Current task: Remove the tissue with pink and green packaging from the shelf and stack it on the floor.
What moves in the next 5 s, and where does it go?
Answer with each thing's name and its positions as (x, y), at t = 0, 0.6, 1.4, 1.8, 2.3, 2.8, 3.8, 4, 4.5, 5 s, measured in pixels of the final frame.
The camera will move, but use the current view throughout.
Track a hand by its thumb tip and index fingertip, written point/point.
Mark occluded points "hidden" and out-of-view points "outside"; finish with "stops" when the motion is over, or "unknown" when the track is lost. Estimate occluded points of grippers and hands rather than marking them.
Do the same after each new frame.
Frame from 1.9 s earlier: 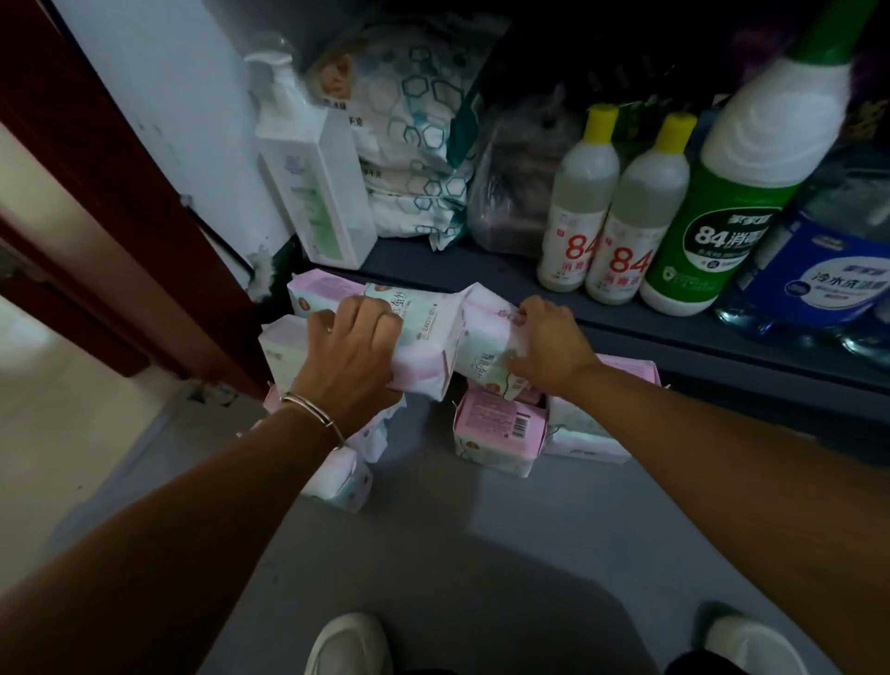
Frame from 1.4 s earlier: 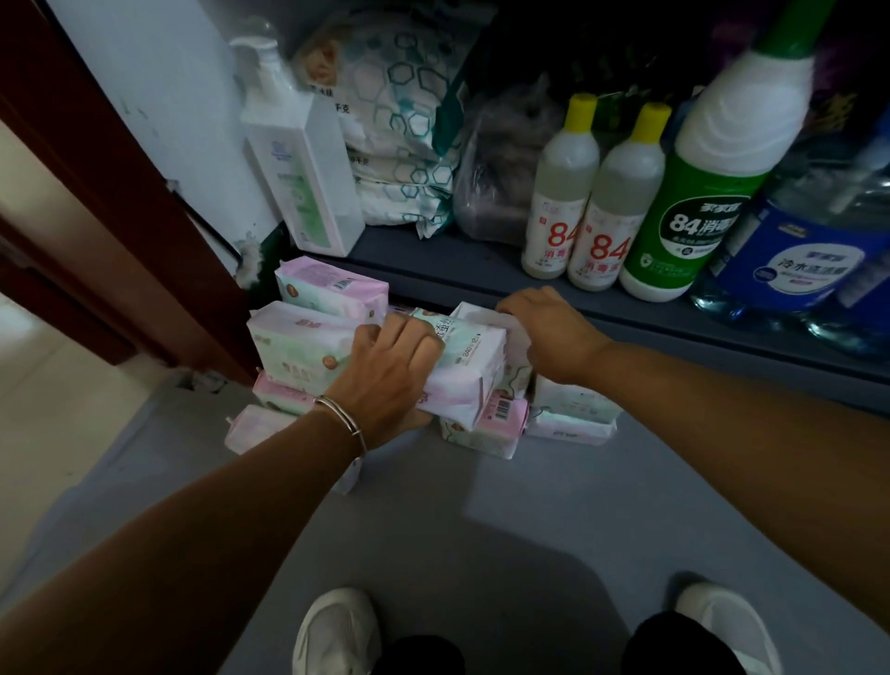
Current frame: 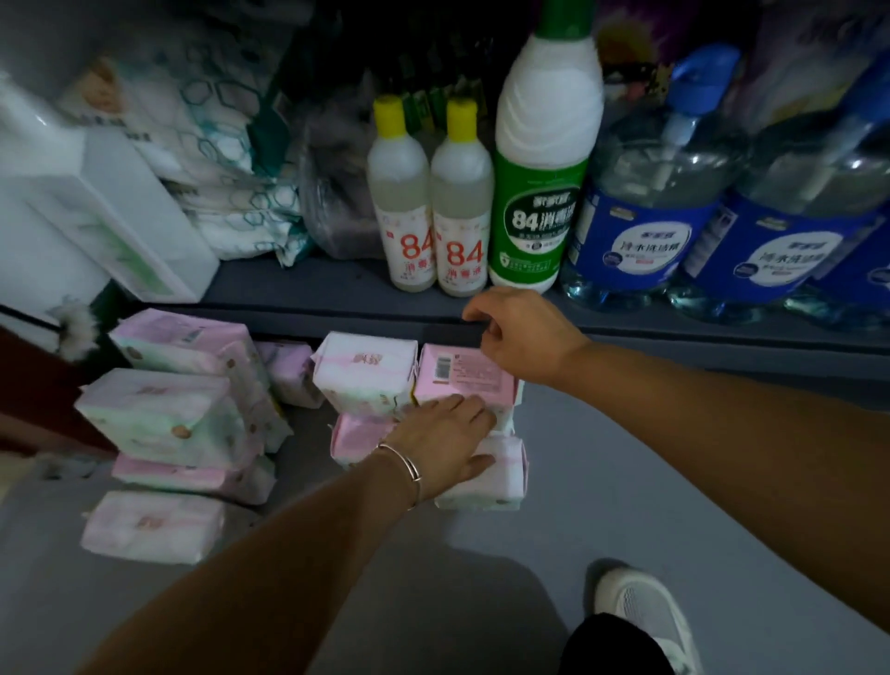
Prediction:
pink and green tissue pack: hidden outside outside outside outside outside hidden hidden (244, 446) (315, 530)
pink and green tissue pack: hidden outside outside outside outside outside hidden hidden (517, 446) (396, 482)
left hand: (496, 445)/(491, 409) outside outside outside outside outside outside unknown
right hand: (488, 332)/(465, 313) outside outside outside outside outside outside unknown

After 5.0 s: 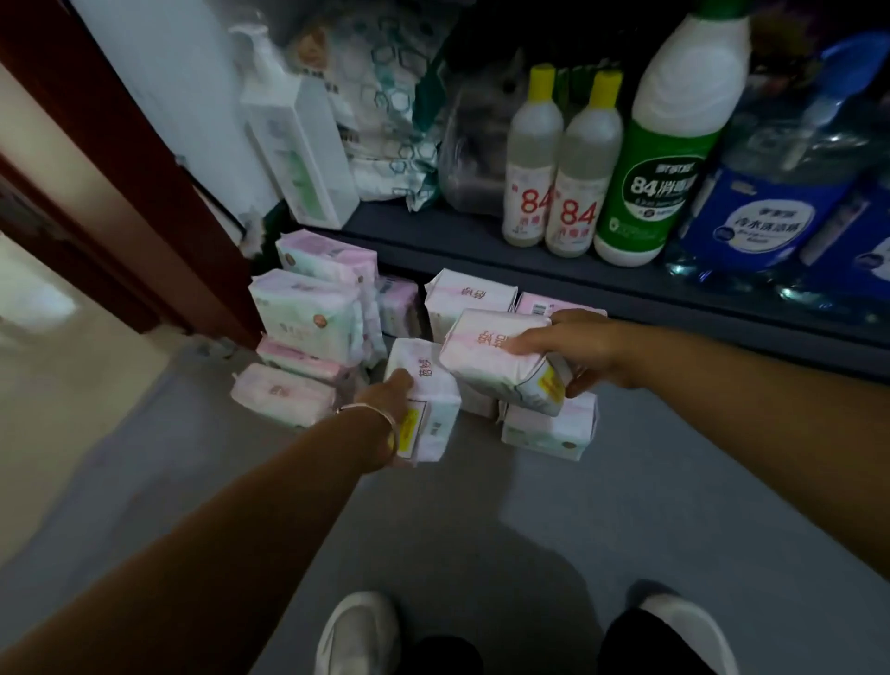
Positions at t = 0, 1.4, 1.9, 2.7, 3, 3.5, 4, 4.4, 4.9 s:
pink and green tissue pack: (421, 398) (458, 433) stops
pink and green tissue pack: (503, 359) (471, 371) stops
left hand: (427, 387)/(409, 394) (667, 209)/(700, 176) outside outside outside outside outside outside outside
right hand: (505, 347)/(528, 344) (750, 162)/(721, 129) outside outside outside outside outside outside outside

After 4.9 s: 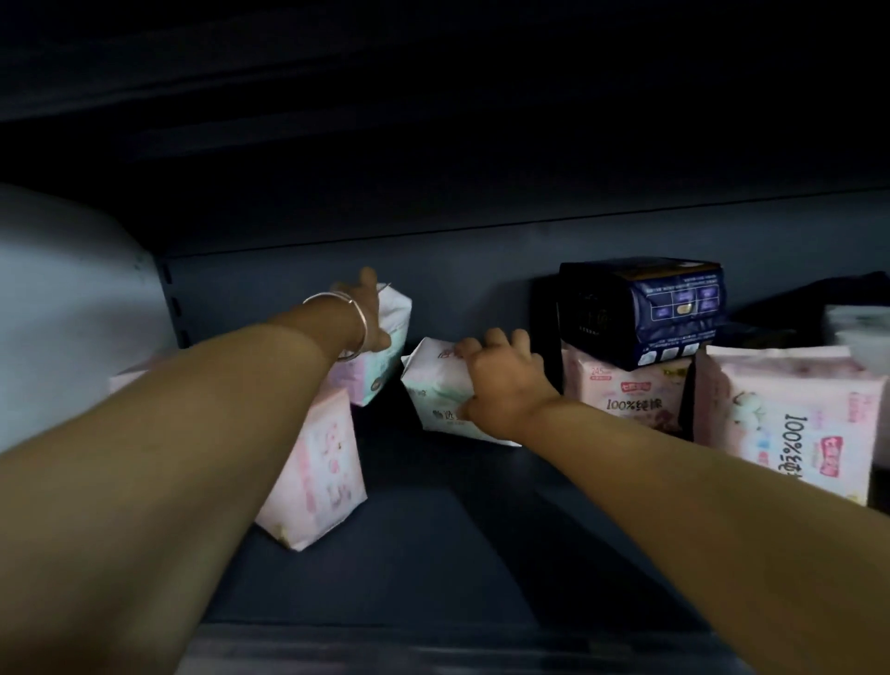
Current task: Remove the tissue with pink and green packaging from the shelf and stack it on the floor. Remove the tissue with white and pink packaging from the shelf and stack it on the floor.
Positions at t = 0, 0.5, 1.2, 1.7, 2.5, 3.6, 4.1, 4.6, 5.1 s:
pale green and pink tissue pack: (459, 391) (551, 409) hidden outside outside stops
pink and green tissue pack: (373, 348) (410, 330) hidden outside outside stops
left hand: (384, 343)/(362, 279) (432, 292)/(352, 236) unknown
right hand: (459, 402)/(460, 342) (498, 397)/(572, 345) unknown

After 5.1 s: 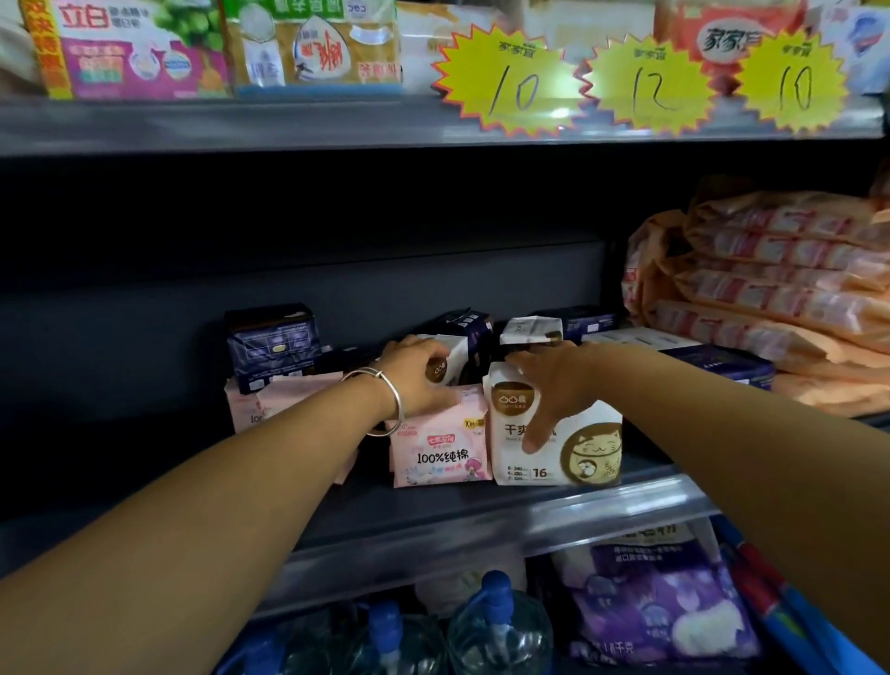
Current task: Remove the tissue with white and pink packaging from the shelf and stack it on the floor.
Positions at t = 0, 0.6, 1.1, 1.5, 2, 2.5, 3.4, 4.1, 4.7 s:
white and gold tissue pack: (445, 356) (443, 355) (432, 312) (436, 459) outside outside outside hidden hidden
white and gold tissue pack: (556, 426) (555, 426) (584, 405) outside outside outside outside hidden hidden
left hand: (462, 393)/(450, 347) (450, 375)/(410, 335) (429, 328)/(399, 259) (418, 503)/(393, 359) outside outside outside (547, 518)/(555, 464) (571, 357)/(550, 327)
right hand: (526, 451)/(506, 362) (521, 442)/(494, 359) (535, 423)/(527, 325) outside/(586, 509) outside outside outside (617, 510)/(601, 450) (633, 343)/(642, 325)

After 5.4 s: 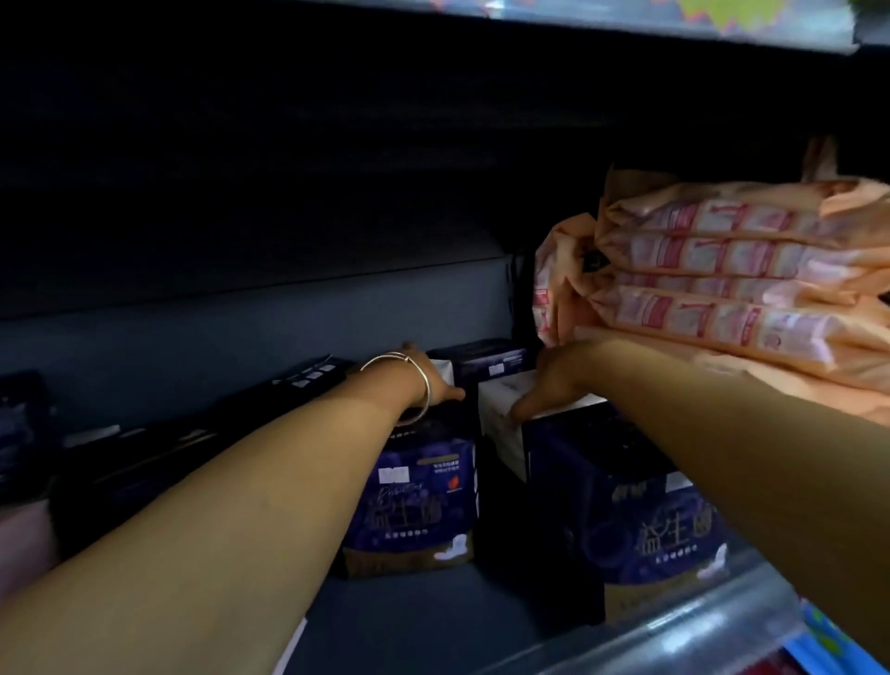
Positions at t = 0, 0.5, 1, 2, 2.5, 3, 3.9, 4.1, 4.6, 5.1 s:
white and gold tissue pack: (437, 377) (391, 332) (269, 309) outside outside outside outside stops
white and gold tissue pack: (528, 415) (509, 359) (492, 351) outside outside hidden hidden hidden hidden hidden
pink 100% cotton tissue pack: (24, 546) (24, 546) (24, 546) (24, 546) (24, 546) (24, 546) (24, 546) (24, 546) outside outside
pink 100% cotton tissue pack: (190, 628) (190, 628) (190, 628) (190, 628) (190, 628) (190, 628) (190, 628) (190, 628) (162, 633) outside
left hand: (460, 387)/(419, 357) (415, 334)/(378, 277) (292, 284)/(236, 174) outside outside outside outside outside outside/(35, 464) outside
right hand: (501, 405)/(529, 371) (456, 348)/(504, 317) (380, 321)/(494, 274) outside outside unknown

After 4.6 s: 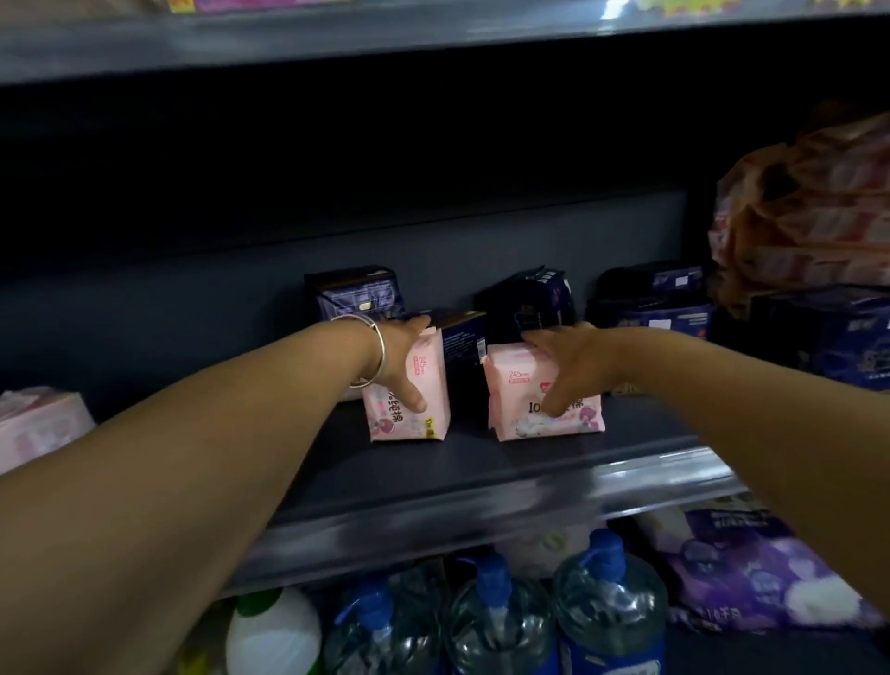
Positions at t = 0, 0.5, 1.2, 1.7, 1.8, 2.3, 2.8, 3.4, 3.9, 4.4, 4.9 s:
pink 100% cotton tissue pack: (407, 387) (376, 375) outside outside outside outside outside outside hidden hidden hidden
pink 100% cotton tissue pack: (544, 391) (510, 365) outside outside outside outside outside outside hidden hidden hidden
pink 100% cotton tissue pack: (42, 425) (42, 425) (42, 425) (42, 425) (42, 425) (42, 425) (42, 425) (42, 425) (42, 425) (38, 447) (57, 417)
left hand: (421, 406)/(425, 311) (388, 404)/(368, 307) outside outside outside outside outside outside outside outside outside
right hand: (542, 407)/(523, 325) (496, 387)/(512, 321) outside outside outside outside outside outside outside/(28, 446) outside/(82, 390) (18, 426)/(85, 376)

